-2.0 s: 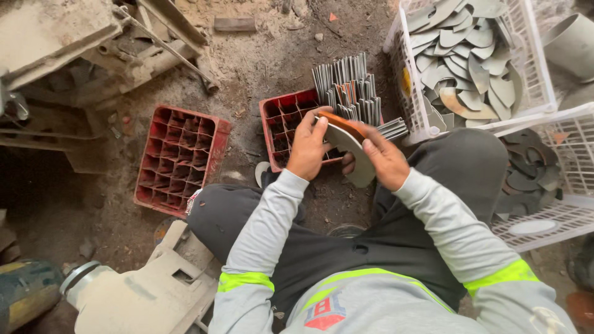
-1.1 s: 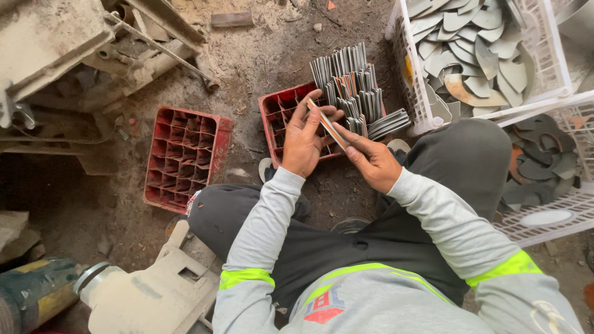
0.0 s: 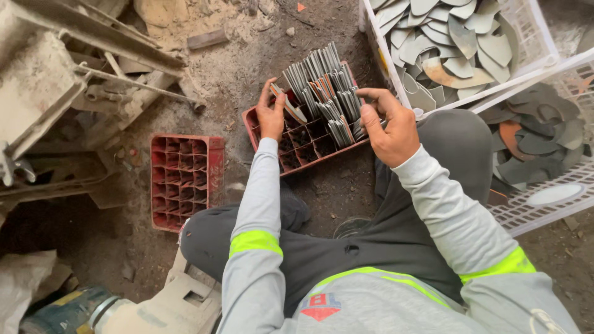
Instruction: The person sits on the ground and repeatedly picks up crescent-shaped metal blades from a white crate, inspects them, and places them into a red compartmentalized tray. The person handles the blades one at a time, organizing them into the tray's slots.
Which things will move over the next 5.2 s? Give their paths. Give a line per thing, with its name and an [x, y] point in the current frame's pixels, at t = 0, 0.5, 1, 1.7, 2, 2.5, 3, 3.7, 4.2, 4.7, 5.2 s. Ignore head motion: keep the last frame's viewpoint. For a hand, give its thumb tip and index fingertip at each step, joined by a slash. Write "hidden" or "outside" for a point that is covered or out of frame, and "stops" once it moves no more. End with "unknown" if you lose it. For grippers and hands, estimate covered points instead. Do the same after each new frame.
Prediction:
stack of gray and orange crescent blades: [290, 106] [309, 104] stops
dark gray crescent blade: [463, 37] [463, 37] [463, 37] [452, 40] [502, 38] hidden hidden hidden hidden hidden hidden
pair of gray crescent blades: hidden hidden hidden hidden hidden hidden [509, 29] [298, 140] [287, 114] [274, 125] [279, 126]
left hand: [285, 90]/[275, 73] [308, 98]/[300, 82] [304, 96]/[297, 83] [224, 132]/[220, 118] [245, 138]/[238, 120] [257, 142]/[252, 124] [261, 146]/[253, 124] [276, 116]/[288, 108] [272, 111]/[282, 98] [238, 109]/[252, 85] [257, 110]/[261, 86]
right hand: [365, 107]/[360, 95] [345, 131]/[341, 117] [333, 146]/[332, 131] [449, 50]/[465, 22] [533, 58]/[538, 52] [467, 68]/[488, 40] [497, 40]/[516, 38] [318, 149]/[281, 144] [306, 142]/[301, 122] [301, 158]/[289, 133] [303, 154]/[297, 127]

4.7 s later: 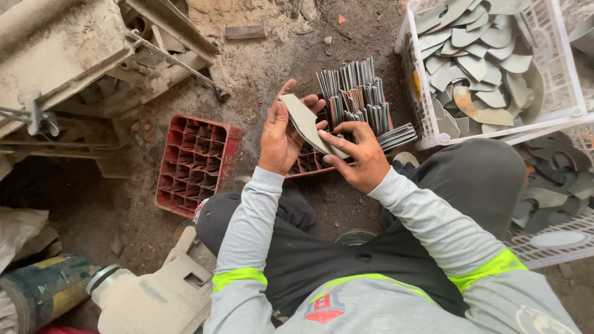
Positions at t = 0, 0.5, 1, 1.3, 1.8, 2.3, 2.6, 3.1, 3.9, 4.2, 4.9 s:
pair of gray crescent blades: [308, 123] [313, 126] [298, 132] [295, 134] [325, 137] [318, 141] [327, 140] [314, 128] [315, 122] [312, 112] [313, 108]
dusty dark crescent blade: hidden hidden hidden [545, 194] outside [332, 123] [333, 141] [317, 127] [316, 127] [310, 113] [311, 109]
left hand: [277, 102]/[294, 82] [296, 106]/[303, 85] [263, 104]/[264, 89] [269, 106]/[269, 95] [296, 113]/[297, 107] [297, 106]/[305, 97] [312, 113]/[317, 103] [294, 111]/[302, 99] [296, 103]/[303, 84] [301, 91]/[294, 74] [303, 92]/[299, 82]
right hand: [327, 161]/[323, 133] [331, 157]/[330, 129] [470, 133]/[485, 113] [510, 176]/[556, 186] outside [356, 127]/[351, 122] [340, 144]/[329, 121] [331, 152]/[323, 128] [324, 161]/[316, 126] [402, 97]/[403, 77] [380, 121]/[378, 101]

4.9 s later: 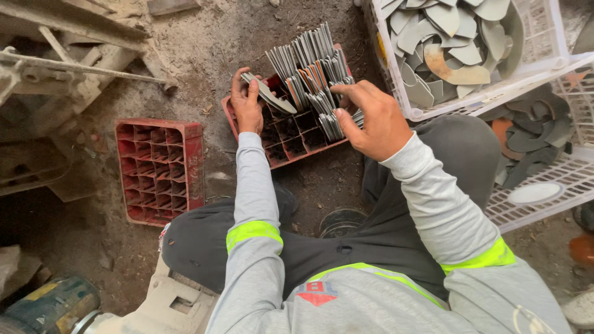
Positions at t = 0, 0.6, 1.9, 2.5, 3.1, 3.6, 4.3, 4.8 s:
pair of gray crescent blades: [269, 96] [290, 96] stops
dusty dark crescent blade: [267, 97] [290, 97] [289, 96] [289, 96] [289, 96] hidden hidden hidden
pair of gray crescent blades: hidden hidden hidden hidden [449, 32] [416, 51] [306, 108] [298, 108]
left hand: [256, 74]/[250, 62] [289, 78]/[279, 64] [290, 96]/[271, 59] [195, 130]/[186, 109] [218, 132]/[207, 111] [321, 137]/[300, 93] [276, 107]/[290, 107] [255, 108]/[264, 89]
right hand: [341, 111]/[336, 88] [329, 124]/[323, 103] [326, 125]/[325, 92] [443, 16]/[467, 3] [438, 15]/[456, 16] [470, 64]/[485, 55] [327, 110]/[320, 104] [311, 129]/[305, 107]

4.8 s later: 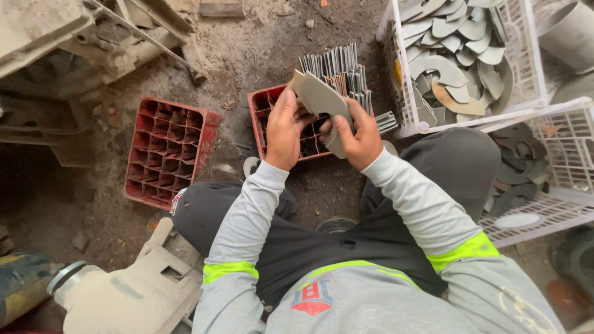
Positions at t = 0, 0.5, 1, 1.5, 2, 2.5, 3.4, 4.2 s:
pair of gray crescent blades: [325, 102] [305, 111] [311, 110] [326, 107] [303, 111] [302, 111] [261, 109] [311, 123]
black crescent blade: hidden hidden hidden hidden hidden hidden [464, 186] [568, 126]
left hand: [287, 95]/[297, 83] [280, 91]/[292, 72] [287, 92]/[293, 73] [285, 92]/[297, 84] [278, 90]/[294, 70] [281, 96]/[293, 76] [240, 86]/[240, 69] [294, 102]/[293, 96]
right hand: [334, 120]/[332, 102] [320, 147]/[309, 121] [328, 136]/[323, 112] [383, 92]/[381, 93] [312, 154]/[306, 121] [311, 153]/[301, 121] [440, 199]/[461, 184] outside/[581, 125]

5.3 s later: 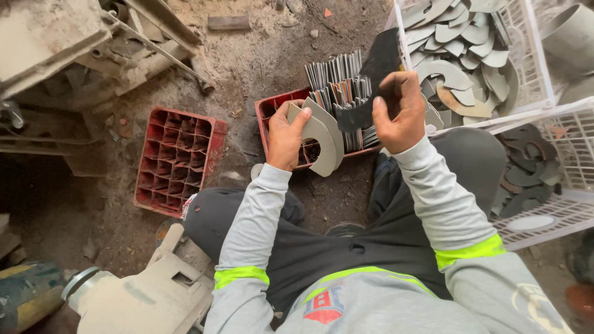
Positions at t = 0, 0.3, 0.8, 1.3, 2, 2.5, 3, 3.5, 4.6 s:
pair of gray crescent blades: [321, 130] [317, 137] [321, 133] [310, 112] [315, 98] [316, 118] [325, 115] [326, 115] [334, 120]
black crescent blade: [374, 79] [331, 114] [326, 120] [311, 112] [313, 102] [316, 118] [325, 115] [326, 115] [334, 120]
left hand: [308, 110]/[307, 105] [302, 109]/[303, 102] [303, 104]/[307, 95] [298, 101]/[300, 87] [291, 84]/[297, 62] [316, 111]/[311, 89] [326, 111]/[320, 91] [331, 118]/[328, 97] [312, 106]/[308, 94]
right hand: [380, 101]/[388, 82] [346, 125]/[339, 95] [334, 125]/[322, 111] [331, 130]/[328, 100] [334, 137]/[320, 100] [380, 87]/[377, 70] [366, 103]/[363, 90] [360, 112]/[359, 96] [464, 79]/[465, 66]

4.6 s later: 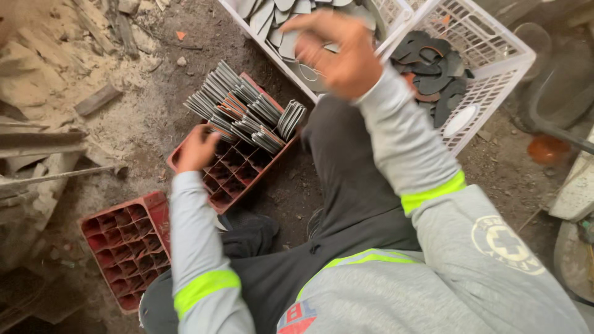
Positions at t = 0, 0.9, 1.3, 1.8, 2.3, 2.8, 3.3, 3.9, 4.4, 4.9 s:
pair of gray crescent blades: [306, 32] [306, 32] [305, 34] [261, 128] [221, 122] [225, 134] [223, 140] [205, 165] [177, 171] [194, 174]
left hand: [221, 131]/[211, 121] [163, 191]/[153, 178] [173, 187]/[160, 172] [233, 143]/[237, 122] [243, 143]/[223, 127] [202, 142]/[206, 131] [205, 145]/[212, 128] [174, 155]/[178, 129] [177, 164]/[173, 150] [197, 163]/[194, 150]
right hand: [308, 50]/[301, 38] [380, 45]/[383, 42] [319, 40]/[336, 14] [289, 94]/[269, 94] [242, 142]/[231, 127] [247, 117]/[251, 113] [242, 150]/[229, 134] [246, 188]/[215, 170] [321, 72]/[314, 59] [396, 104]/[418, 92]

